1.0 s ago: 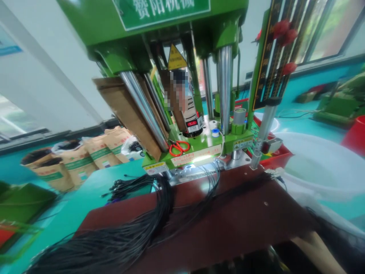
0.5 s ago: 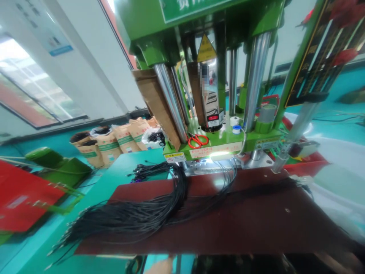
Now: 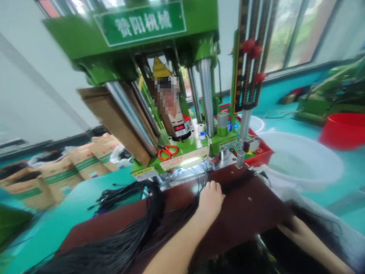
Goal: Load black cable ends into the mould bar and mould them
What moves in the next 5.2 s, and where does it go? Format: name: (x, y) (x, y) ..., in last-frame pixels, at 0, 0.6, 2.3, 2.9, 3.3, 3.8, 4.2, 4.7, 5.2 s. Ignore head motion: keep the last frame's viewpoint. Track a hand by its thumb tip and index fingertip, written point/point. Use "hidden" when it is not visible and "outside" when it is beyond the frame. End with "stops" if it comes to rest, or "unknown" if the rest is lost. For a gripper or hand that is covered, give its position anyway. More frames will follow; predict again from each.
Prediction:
bunch of black cables with metal plugs: (231, 185) (230, 177) (238, 242) (235, 235) (240, 234) (216, 225) (221, 224) (218, 229) (233, 223)
long metal mould bar: hidden hidden hidden hidden hidden (198, 174) (206, 180) (210, 179) (233, 182)
left hand: (224, 197)/(220, 187) (219, 187)/(221, 185) unknown
right hand: (279, 220)/(273, 216) (299, 209)/(295, 193) (241, 250)/(224, 244) (227, 203)/(213, 198) (227, 219)/(210, 197) (210, 172)/(206, 171) (219, 178)/(217, 177) (226, 188)/(224, 186) (247, 191)/(239, 189)

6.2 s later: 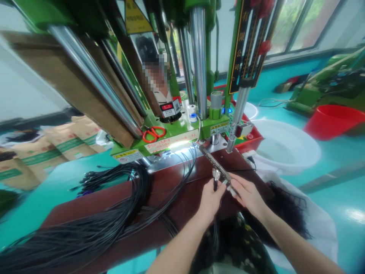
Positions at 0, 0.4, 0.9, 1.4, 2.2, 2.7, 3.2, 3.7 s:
bunch of black cables with metal plugs: (216, 207) (215, 207) (216, 208) (216, 208) (213, 209) (212, 211) stops
long metal mould bar: (218, 168) (217, 169) (216, 170) (217, 170) (217, 175) (214, 177) (213, 179) (213, 180)
left hand: (226, 183)/(221, 188) (226, 183)/(219, 189) (217, 179)/(217, 187) (218, 177)/(217, 186) (210, 176)/(213, 187) (209, 179)/(211, 190) (205, 178)/(203, 190) (205, 179)/(201, 196)
right hand: (230, 179)/(226, 174) (230, 180)/(225, 175) (229, 182)/(224, 176) (230, 181)/(225, 176) (229, 183)/(224, 178) (227, 188)/(221, 179) (228, 187)/(222, 181) (229, 188)/(221, 182)

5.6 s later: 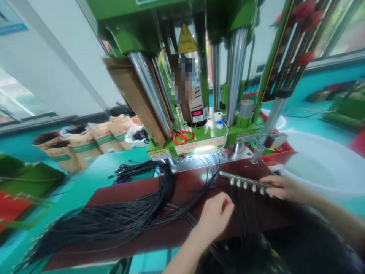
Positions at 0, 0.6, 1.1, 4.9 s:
bunch of black cables with metal plugs: (244, 209) (220, 196) (223, 191) (223, 191)
long metal mould bar: (245, 180) (211, 171) (214, 169) (210, 171)
bunch of black cables with moulded plugs: (206, 185) (206, 185) (206, 185) (210, 158)
left hand: (231, 204)/(232, 207) (197, 176)/(198, 179) (195, 174)/(196, 177) (209, 150)/(217, 151)
right hand: (266, 189)/(261, 183) (228, 169)/(223, 169) (227, 162)/(224, 165) unknown

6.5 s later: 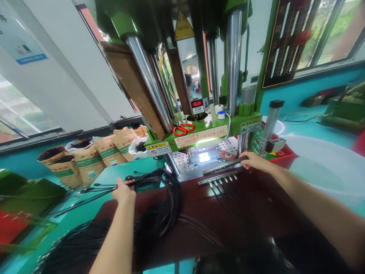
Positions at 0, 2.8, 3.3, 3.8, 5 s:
bunch of black cables with metal plugs: (229, 202) (218, 175) stops
long metal mould bar: (219, 177) (207, 150) (207, 151) (206, 150) hidden
left hand: (122, 178)/(122, 182) (207, 154)/(209, 156) (198, 154)/(194, 152) (196, 155)/(197, 154) (203, 152)/(202, 151)

